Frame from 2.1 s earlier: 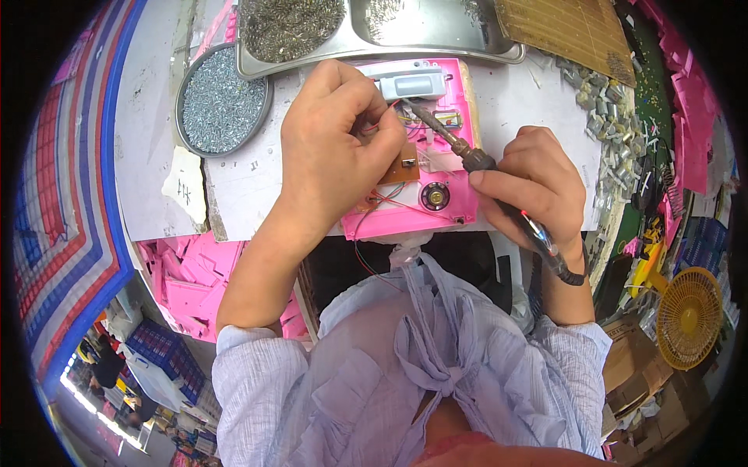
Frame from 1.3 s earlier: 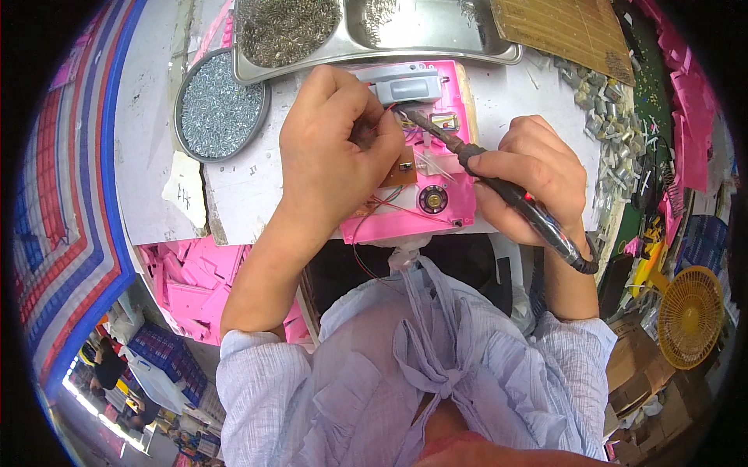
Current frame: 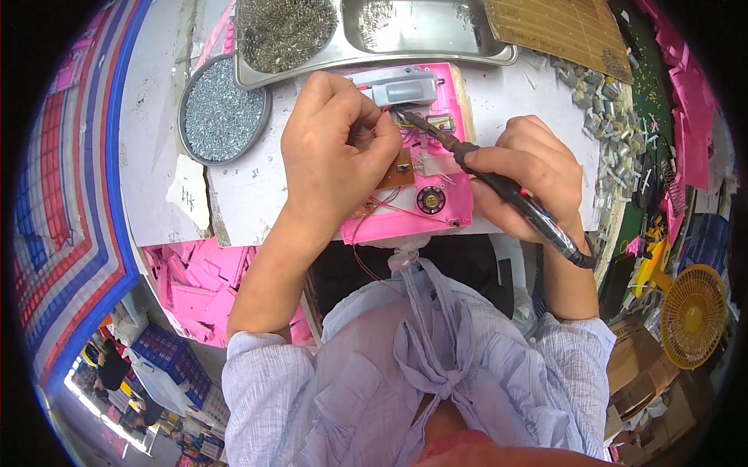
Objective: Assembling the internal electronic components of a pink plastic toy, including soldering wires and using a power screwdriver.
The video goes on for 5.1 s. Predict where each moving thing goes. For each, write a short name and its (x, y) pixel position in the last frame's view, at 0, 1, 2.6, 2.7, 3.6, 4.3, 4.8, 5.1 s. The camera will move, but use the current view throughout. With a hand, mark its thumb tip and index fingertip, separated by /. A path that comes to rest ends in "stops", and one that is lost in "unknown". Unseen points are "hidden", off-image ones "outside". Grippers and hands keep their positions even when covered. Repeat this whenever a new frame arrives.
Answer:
black soldering iron: (491, 177) (493, 176) (512, 141) (512, 140) (539, 234) (538, 231) (551, 235) (544, 231)
left hand: (382, 118)/(369, 124) (384, 116)/(371, 122) (416, 161)/(415, 150) (418, 161)/(417, 150) (410, 183)/(420, 172) (410, 184)/(419, 171) (411, 189)/(422, 178) (414, 187)/(425, 177)
right hand: (474, 176)/(475, 158) (475, 175)/(474, 156) (448, 153)/(454, 102) (447, 152)/(454, 102) (509, 232)/(510, 218) (516, 228)/(515, 211) (530, 234)/(532, 214) (520, 233)/(522, 216)

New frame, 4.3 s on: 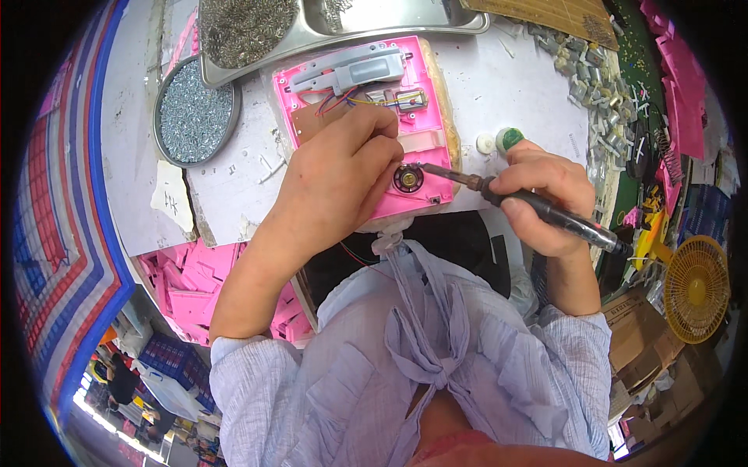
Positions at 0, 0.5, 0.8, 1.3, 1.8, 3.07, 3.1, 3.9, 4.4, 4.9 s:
black soldering iron: (520, 201) (533, 205) (523, 202) (523, 208) (521, 215) (685, 267) (686, 257) (677, 181) stops
left hand: (387, 165)/(394, 150) (389, 170)/(398, 157) (392, 167)/(401, 156) (390, 173)/(401, 158) (390, 173)/(400, 159) (378, 187)/(377, 165) (370, 186)/(367, 163) (367, 134)/(374, 113) (374, 121)/(387, 90) (379, 117)/(385, 93)
right hand: (502, 202)/(499, 183) (517, 208)/(517, 185) (507, 206)/(507, 188) (493, 210)/(494, 194) (495, 215)/(496, 197) (692, 252)/(692, 246) (692, 241)/(692, 235) (419, 95)/(433, 87) (421, 91)/(441, 87) (421, 104)/(433, 98)

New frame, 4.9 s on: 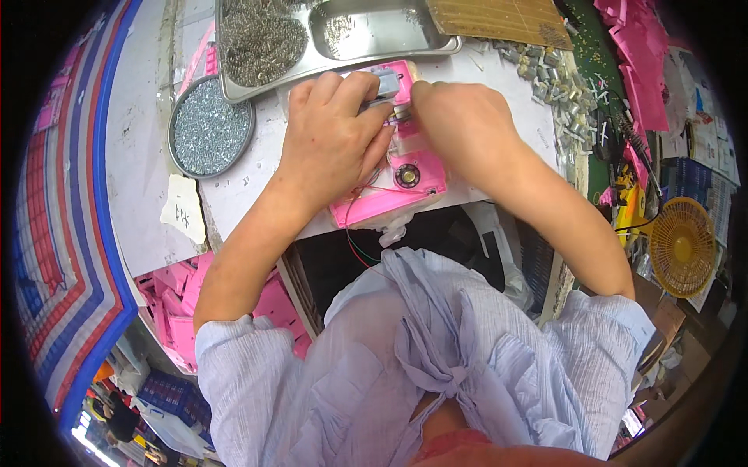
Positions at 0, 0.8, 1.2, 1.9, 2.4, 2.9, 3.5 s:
pink plastic toy cover: hidden hidden hidden (538, 85) (378, 134) (372, 139) (373, 138)
left hand: (387, 128)/(391, 108) (393, 104)/(402, 85) (399, 101)/(411, 90) (394, 141)/(386, 120) (355, 153)/(306, 99) (337, 167)/(302, 130) (212, 130)/(206, 131)
right hand: (419, 116)/(428, 111) (627, 58)/(630, 55) (630, 56)/(632, 49) (587, 119)/(583, 82) (425, 157)/(437, 102) (412, 164)/(410, 120) (435, 145)/(411, 117)

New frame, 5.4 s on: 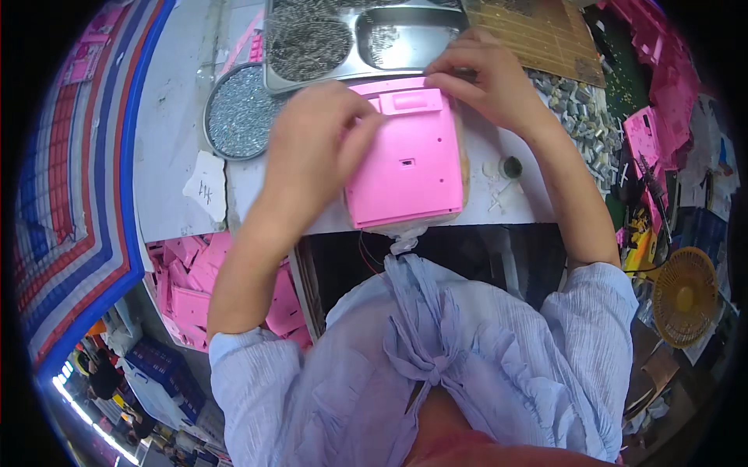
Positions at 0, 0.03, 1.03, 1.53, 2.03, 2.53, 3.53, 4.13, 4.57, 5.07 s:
left hand: (372, 117)/(353, 116) (394, 127)/(374, 124) (242, 125)/(235, 130) (233, 120)/(226, 132) (224, 137)/(217, 152) (300, 153)/(298, 145) (433, 174)/(437, 166) (418, 185)/(416, 174) (404, 194)/(406, 183) (378, 214)/(372, 212)
right hand: (436, 81)/(435, 72) (437, 81)/(435, 70) (271, 90)/(272, 85) (243, 98)/(246, 94) (391, 10)/(395, 7) (474, 90)/(473, 77) (453, 168)/(457, 154) (459, 158)/(452, 141) (458, 183)/(453, 163) (459, 203)/(446, 176)

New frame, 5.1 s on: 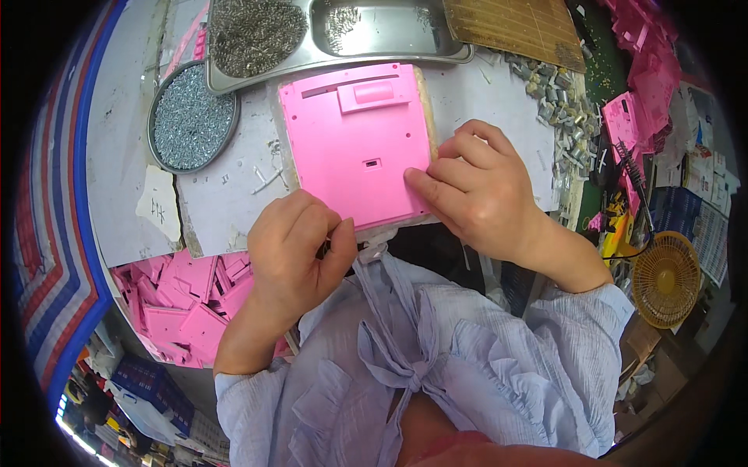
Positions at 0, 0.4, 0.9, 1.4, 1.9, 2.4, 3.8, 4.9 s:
gray power screwdriver: hidden hidden (591, 278) (588, 155) (612, 228) (598, 268) (558, 290) (584, 300)
left hand: (342, 223)/(335, 223) (357, 225)/(350, 218) (364, 210)/(359, 200) (244, 118)/(230, 116) (185, 107)/(178, 117) (182, 117)/(174, 120) (379, 198)/(366, 202) (385, 230)/(386, 219)

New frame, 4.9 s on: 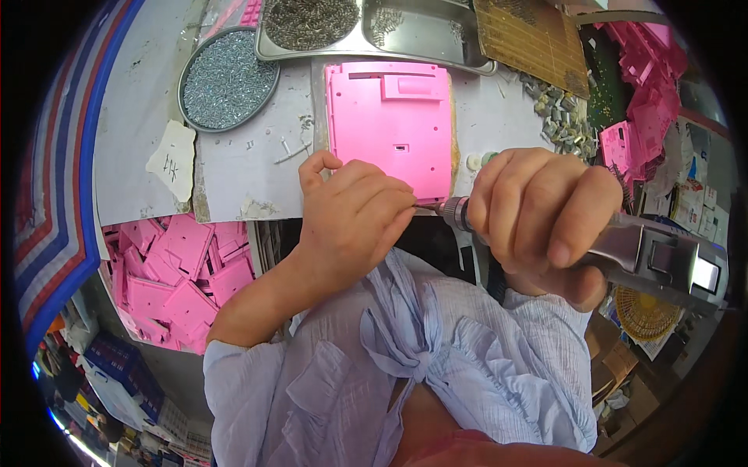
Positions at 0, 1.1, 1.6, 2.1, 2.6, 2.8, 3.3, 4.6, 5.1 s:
gray power screwdriver: (598, 245) (580, 146) (625, 164) (626, 170) (623, 161) (631, 158) (586, 145) (555, 55) outside
left hand: (404, 212)/(409, 200) (369, 161)/(369, 149) (427, 159)/(421, 149) (427, 152)/(423, 149) (431, 164)/(436, 155) (422, 153)/(426, 145) (395, 148)/(392, 143) (372, 148)/(357, 146) (348, 141)/(332, 134)
right hand: (591, 322)/(565, 257) (506, 130)/(511, 125) (620, 177)/(578, 126) (624, 185)/(586, 135) (594, 179)/(550, 123) (604, 186)/(555, 131) (481, 130)/(502, 119) (592, 91)/(504, 55) (534, 12)/(435, 3)

